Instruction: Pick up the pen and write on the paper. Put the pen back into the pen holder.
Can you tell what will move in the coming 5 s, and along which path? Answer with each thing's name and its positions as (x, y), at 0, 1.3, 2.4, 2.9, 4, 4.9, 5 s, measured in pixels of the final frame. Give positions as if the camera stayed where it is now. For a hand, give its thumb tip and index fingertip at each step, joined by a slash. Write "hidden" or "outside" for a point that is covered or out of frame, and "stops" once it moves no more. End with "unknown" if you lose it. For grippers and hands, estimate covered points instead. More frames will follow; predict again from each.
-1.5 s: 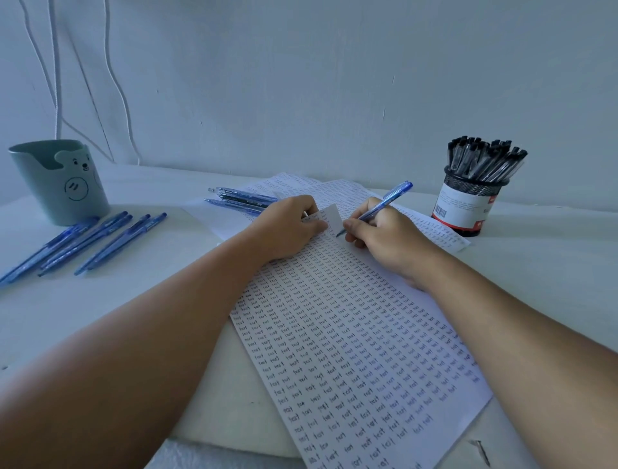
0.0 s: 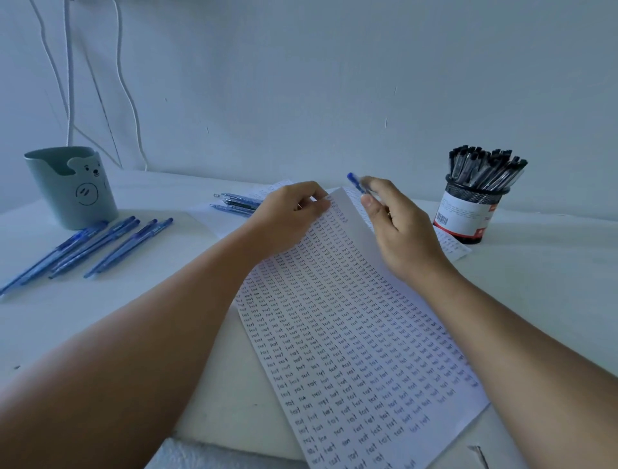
blue ballpoint pen: (371, 194) (273, 216) (151, 250) stops
blue ballpoint pen: hidden hidden (262, 215) (285, 186) (374, 204) (390, 214) (388, 217)
sheet of paper covered in handwriting: (353, 334) (340, 347) (340, 347) (340, 347) (350, 347) (342, 345) (344, 346)
left hand: (327, 198)/(327, 210) (285, 179)/(291, 191) (260, 217)/(272, 219) (300, 182)/(304, 184) (335, 231)/(320, 225) (338, 222)/(324, 230) (340, 222)/(323, 229)
right hand: (368, 197)/(359, 184) (312, 241)/(316, 218) (286, 223)/(289, 210) (305, 177)/(294, 194) (387, 182)/(377, 179) (352, 221)/(352, 229) (354, 222)/(351, 231)

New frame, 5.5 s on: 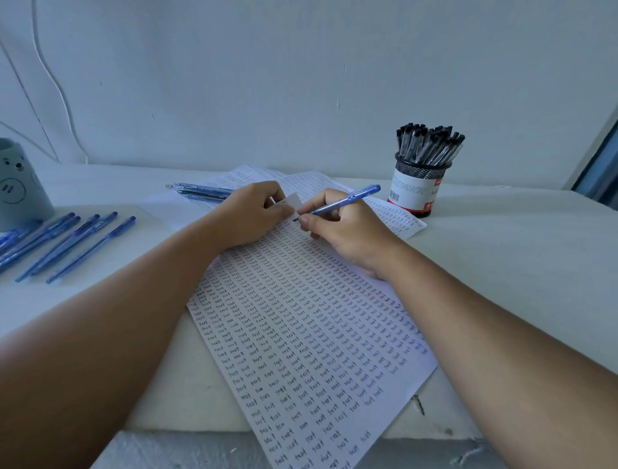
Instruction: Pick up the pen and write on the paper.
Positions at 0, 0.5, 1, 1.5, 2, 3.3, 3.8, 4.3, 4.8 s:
blue ballpoint pen: (337, 204) (347, 203) (338, 199) (337, 201) (337, 202) (339, 200) (338, 199) (337, 200) (333, 179)
left hand: (294, 205)/(284, 213) (294, 207)/(283, 213) (298, 212)/(280, 213) (298, 216)/(281, 215) (298, 216)/(280, 216) (297, 215)/(280, 216) (297, 215)/(280, 216) (297, 214)/(280, 216) (295, 206)/(285, 209)
right hand: (303, 220)/(304, 219) (309, 215)/(315, 216) (308, 204)/(310, 214) (308, 209)/(309, 217) (308, 210)/(309, 218) (311, 208)/(311, 217) (310, 209)/(311, 218) (309, 209)/(311, 218) (317, 175)/(322, 179)

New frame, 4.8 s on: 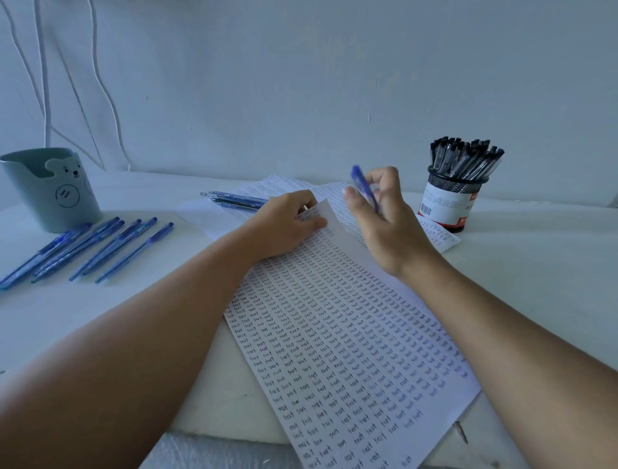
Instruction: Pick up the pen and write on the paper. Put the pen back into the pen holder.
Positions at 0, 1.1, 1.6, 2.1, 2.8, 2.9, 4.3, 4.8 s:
blue ballpoint pen: (368, 192) (323, 189) (156, 247) stops
blue ballpoint pen: hidden hidden hidden hidden (266, 208) (267, 205) (338, 183) (358, 190)
sheet of paper covered in handwriting: (345, 339) (304, 349) (304, 349) (304, 349) (304, 349) (304, 349) (318, 338) (324, 343)
left hand: (325, 217)/(316, 220) (299, 165)/(298, 153) (195, 206)/(200, 185) (231, 205)/(243, 203) (269, 221)/(269, 215) (271, 209)/(272, 203) (301, 237)/(288, 224) (313, 230)/(303, 224)
right hand: (352, 188)/(356, 192) (319, 207)/(338, 173) (274, 235)/(280, 225) (276, 227)/(285, 220) (286, 218)/(292, 209) (286, 210)/(293, 205) (386, 166)/(339, 183) (390, 159)/(345, 185)

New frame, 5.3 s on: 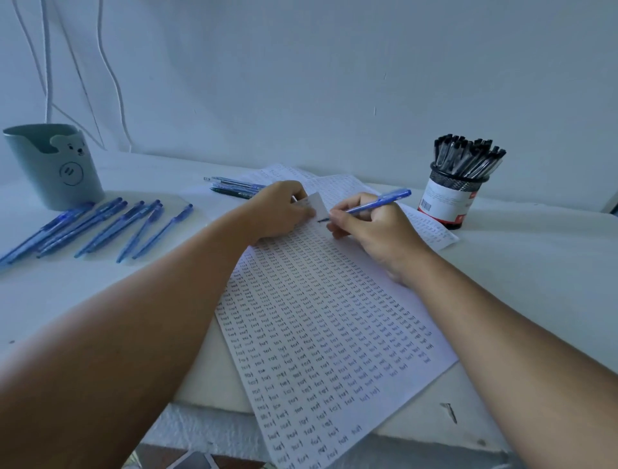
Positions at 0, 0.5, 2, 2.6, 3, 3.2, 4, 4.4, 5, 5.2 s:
blue ballpoint pen: (365, 206) (366, 206) (362, 203) (364, 202) (362, 203) (363, 203) (363, 203) (383, 194) (333, 173) (324, 177)
sheet of paper covered in handwriting: (326, 319) (328, 318) (330, 318) (331, 317) (331, 318) (332, 318) (332, 318) (332, 318) (305, 325) (305, 325)
left hand: (315, 207)/(304, 212) (323, 219)/(305, 213) (320, 209)/(301, 212) (319, 206)/(303, 211) (320, 207)/(302, 212) (320, 207)/(302, 211) (320, 209)/(302, 212) (319, 211)/(304, 211) (335, 171)/(336, 184) (321, 164)/(321, 173)
right hand: (332, 214)/(332, 216) (334, 214)/(336, 216) (333, 213)/(334, 218) (334, 210)/(336, 216) (333, 213)/(334, 217) (334, 212)/(336, 217) (334, 212)/(337, 218) (352, 195)/(352, 205) (342, 192)/(331, 173) (320, 202)/(346, 155)

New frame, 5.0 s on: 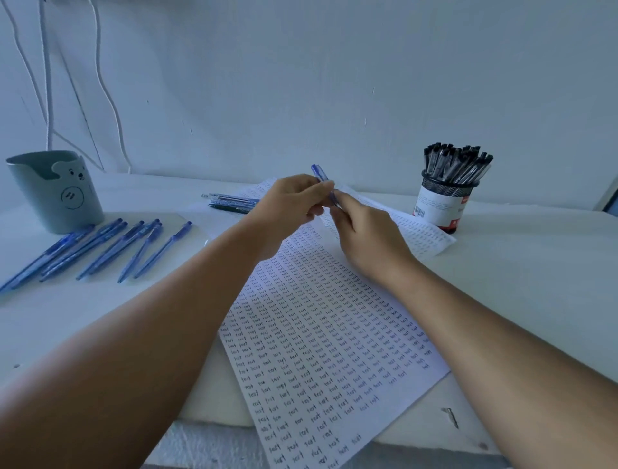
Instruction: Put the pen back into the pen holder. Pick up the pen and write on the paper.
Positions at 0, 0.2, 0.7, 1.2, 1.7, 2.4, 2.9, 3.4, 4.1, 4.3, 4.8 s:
blue ballpoint pen: (326, 186) (318, 190) (289, 204) (220, 222) (194, 208) (169, 224) (152, 235) stops
dark green pen: (234, 208) (234, 208) (234, 208) (234, 208) (234, 208) (234, 208) (250, 216) (262, 199) (355, 209) (339, 195) (344, 213)
sheet of paper covered in handwriting: (326, 335) (326, 335) (326, 335) (326, 335) (326, 335) (326, 335) (326, 335) (326, 335) (300, 332) (309, 335) (320, 329)
left hand: (328, 184)/(330, 195) (314, 178)/(315, 186) (291, 179)/(285, 190) (235, 199)/(229, 211) (221, 192)/(218, 208) (226, 212)/(225, 211) (243, 209)/(259, 207) (266, 196)/(267, 197) (296, 237)/(285, 209) (296, 233)/(289, 223) (301, 223)/(281, 228)
right hand: (335, 203)/(325, 186) (315, 214)/(338, 168) (292, 252)/(342, 170) (281, 250)/(308, 183) (244, 248)/(256, 217) (267, 229)/(264, 210) (281, 220)/(283, 200) (282, 200)/(291, 193) (358, 177)/(349, 189) (363, 177)/(319, 195) (321, 213)/(322, 223)

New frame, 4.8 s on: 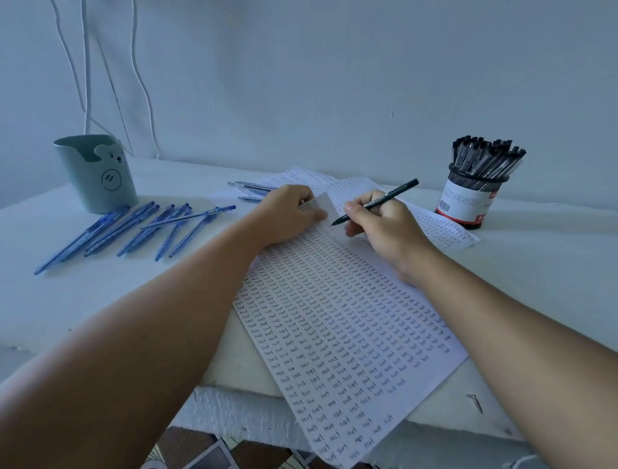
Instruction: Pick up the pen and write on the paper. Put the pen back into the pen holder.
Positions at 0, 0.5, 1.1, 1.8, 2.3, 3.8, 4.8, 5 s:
dark green pen: (376, 202) (372, 206) (367, 208) (386, 198) (406, 191) outside hidden hidden
sheet of paper covered in handwriting: (344, 314) (344, 317) (345, 320) (345, 321) (339, 301) stops
left hand: (326, 212)/(306, 216) (326, 217)/(308, 217) (326, 219)/(309, 217) (326, 219)/(315, 212) (367, 196)/(357, 190) outside (505, 241)/(492, 240) (366, 225)/(359, 224)
right hand: (347, 203)/(347, 212) (344, 211)/(344, 219) (340, 215)/(341, 222) (355, 199)/(357, 210) (402, 194)/(391, 207) outside (567, 238)/(561, 257) (409, 211)/(412, 225)

